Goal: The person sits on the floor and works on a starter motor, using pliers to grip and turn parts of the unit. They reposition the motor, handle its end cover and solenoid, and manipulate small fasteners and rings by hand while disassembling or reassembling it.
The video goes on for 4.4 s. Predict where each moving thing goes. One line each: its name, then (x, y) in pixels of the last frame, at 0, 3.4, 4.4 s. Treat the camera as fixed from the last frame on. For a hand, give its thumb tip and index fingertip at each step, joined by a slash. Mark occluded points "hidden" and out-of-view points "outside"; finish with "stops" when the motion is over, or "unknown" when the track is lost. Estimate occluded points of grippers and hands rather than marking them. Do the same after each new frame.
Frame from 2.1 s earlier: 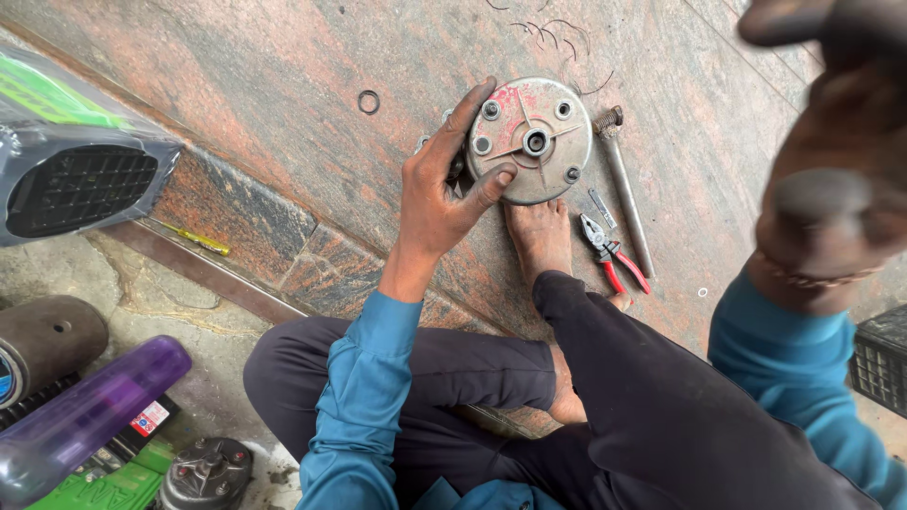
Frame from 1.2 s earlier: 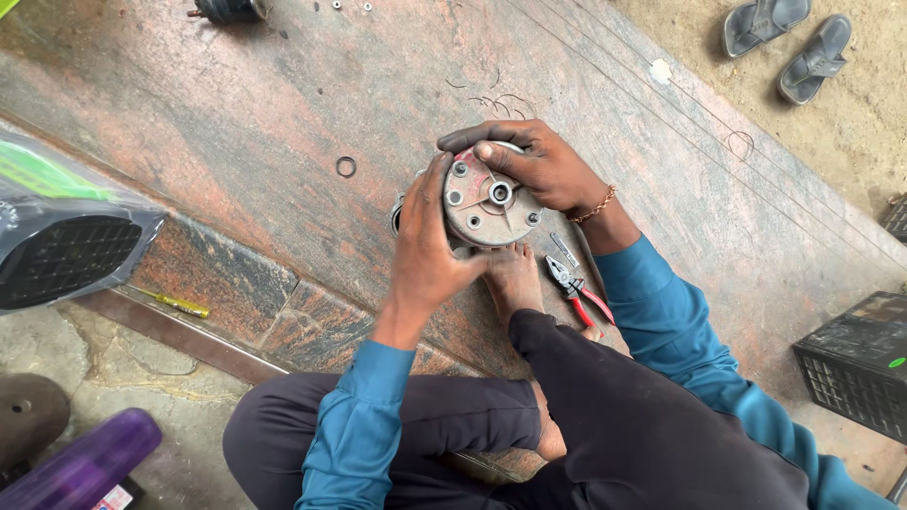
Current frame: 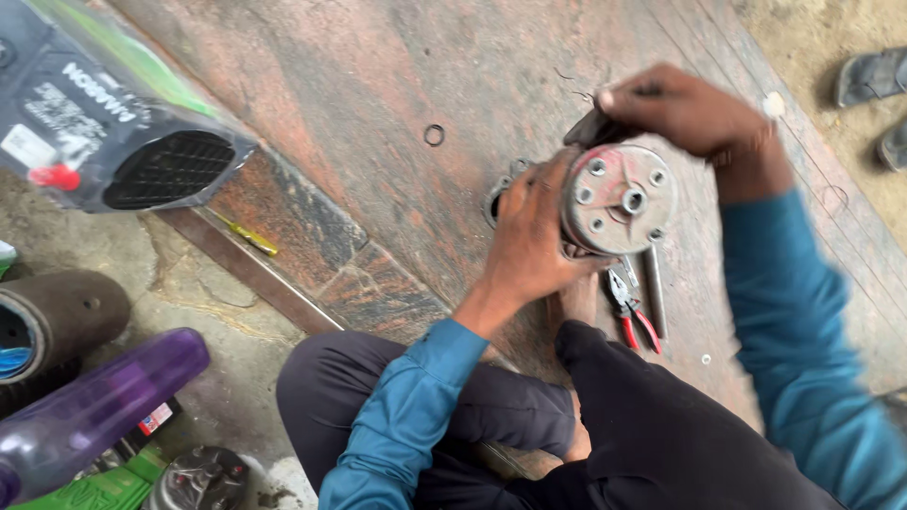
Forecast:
starter motor with round grey end cover: (602, 200) (604, 205) (574, 202)
left hand: (615, 265)/(568, 152) (585, 269)/(558, 168) (516, 271)/(468, 179)
right hand: (595, 108)/(580, 120) (510, 66)/(514, 51) (598, 239)/(594, 218)

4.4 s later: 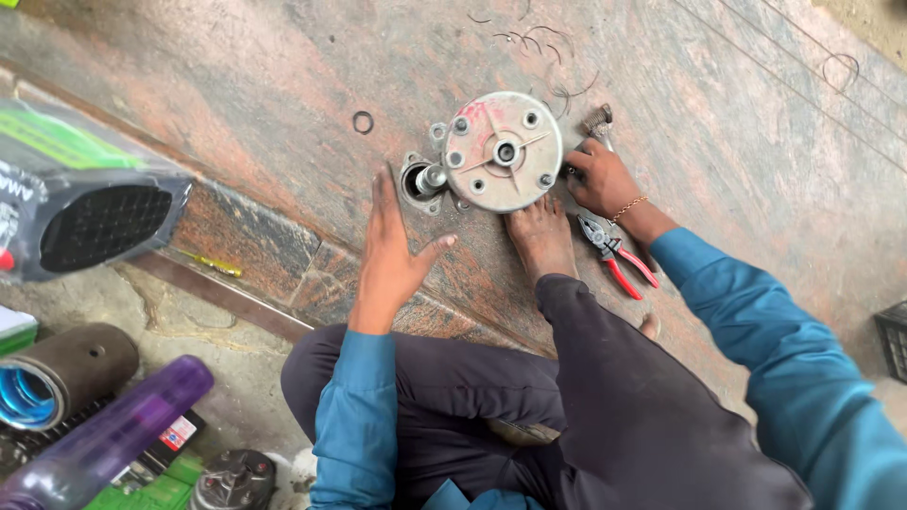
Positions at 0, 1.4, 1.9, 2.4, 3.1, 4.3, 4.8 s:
silver hex nut: hidden hidden hidden (579, 179) (575, 170) (543, 182) (545, 181)
left hand: (458, 237)/(378, 159) (458, 210)/(400, 146) (460, 209)/(403, 146) (460, 210)/(403, 146) (456, 210)/(401, 153) (461, 208)/(405, 145) (461, 209)/(405, 147)
right hand: (567, 180)/(557, 159) (559, 178)/(562, 163) (546, 193)/(552, 178) (613, 165)/(612, 145) (574, 172)/(574, 160) (557, 192)/(556, 180) (548, 198)/(560, 179)

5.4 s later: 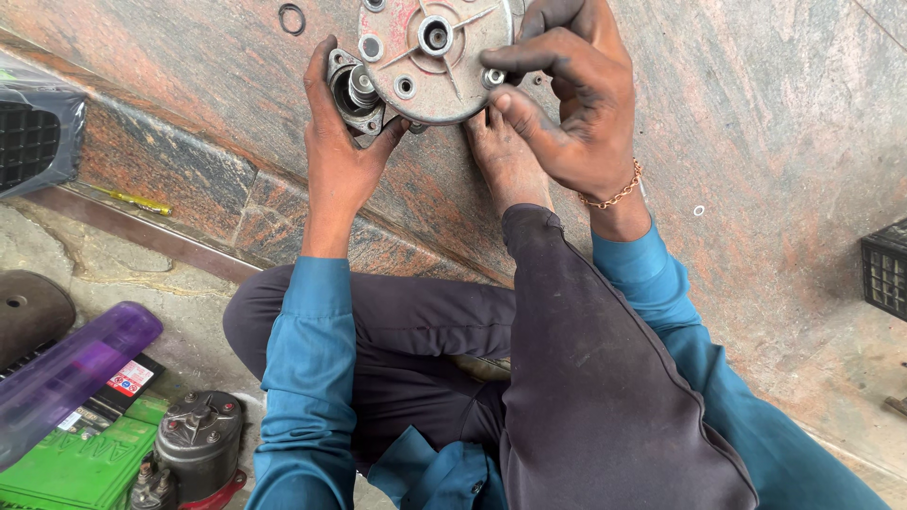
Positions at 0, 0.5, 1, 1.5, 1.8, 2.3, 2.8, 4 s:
right hand: (485, 101)/(496, 61) (493, 103)/(508, 73) (489, 99)/(504, 65) (509, 82)/(497, 53) (483, 89)/(496, 60) (486, 88)/(498, 57) (504, 78)/(507, 56) (497, 95)/(500, 54)

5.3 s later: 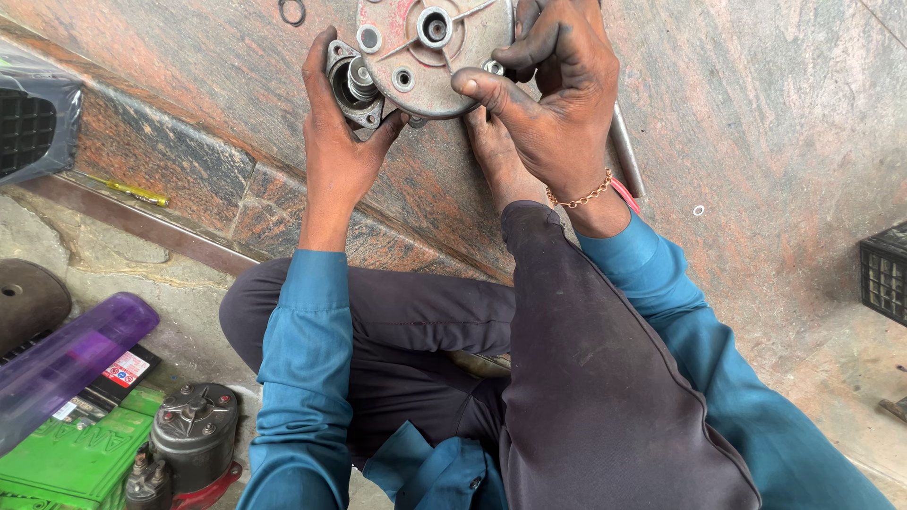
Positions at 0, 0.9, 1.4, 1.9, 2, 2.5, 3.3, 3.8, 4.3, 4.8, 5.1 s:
right hand: (456, 83)/(513, 70) (484, 94)/(492, 64) (476, 93)/(502, 65) (480, 88)/(491, 58) (483, 86)/(486, 53) (496, 76)/(477, 58) (497, 89)/(493, 63) (500, 82)/(490, 60) (490, 87)/(505, 61) (490, 87)/(508, 71) (489, 86)/(512, 67)

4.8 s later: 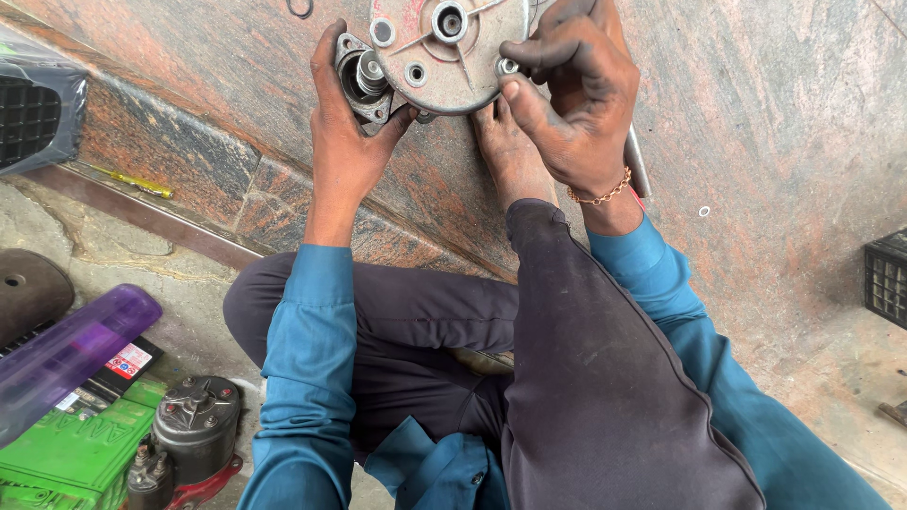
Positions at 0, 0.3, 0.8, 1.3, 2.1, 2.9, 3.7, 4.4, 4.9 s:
starter motor with round grey end cover: (442, 40) (439, 38) (439, 37) (440, 36) (453, 53) stops
long metal wrench with rusty head: (635, 156) (635, 156) (635, 156) (635, 156) (635, 156) (635, 156) (635, 156) (601, 16) hidden
small dark hex nut: hidden hidden hidden (547, 71) hidden (380, 42) (389, 28) stops
left hand: (417, 111)/(339, 32) (417, 110)/(339, 31) (418, 111)/(337, 29) (423, 114)/(338, 22) (438, 145)/(368, 77) (431, 131)/(387, 75) (414, 80)/(376, 26) (416, 44)/(405, 23) (406, 26)/(397, 14)
right hand: (502, 81)/(520, 65) (500, 80)/(523, 61) (482, 74)/(516, 72) (665, 21)/(662, 8) (582, 35)/(588, 30) (429, 50)/(406, 29) (605, 41)/(617, 16) (513, 124)/(513, 98) (501, 109)/(503, 77)

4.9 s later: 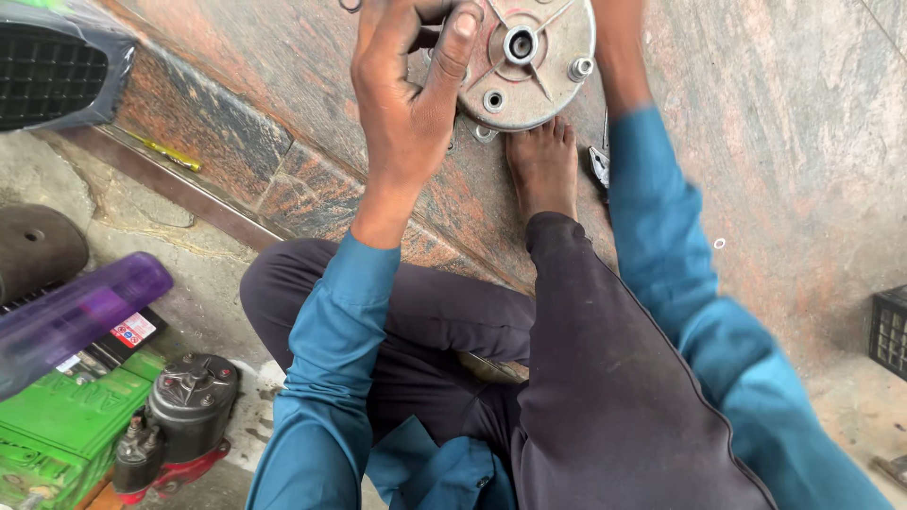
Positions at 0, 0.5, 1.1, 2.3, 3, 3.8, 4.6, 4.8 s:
small dark hex nut: (450, 26) (449, 23) (454, 25) hidden (314, 99) (447, 26) stops
left hand: (471, 27)/(462, 15) (440, 19)/(433, 8) (443, 31)/(445, 17) (310, 111)/(306, 94) (318, 96)/(300, 82) (455, 35)/(426, 15) (448, 43)/(421, 24) (452, 42)/(424, 23)
right hand: (531, 122)/(537, 91) (664, 117)/(666, 111) (662, 117)/(663, 113) stops

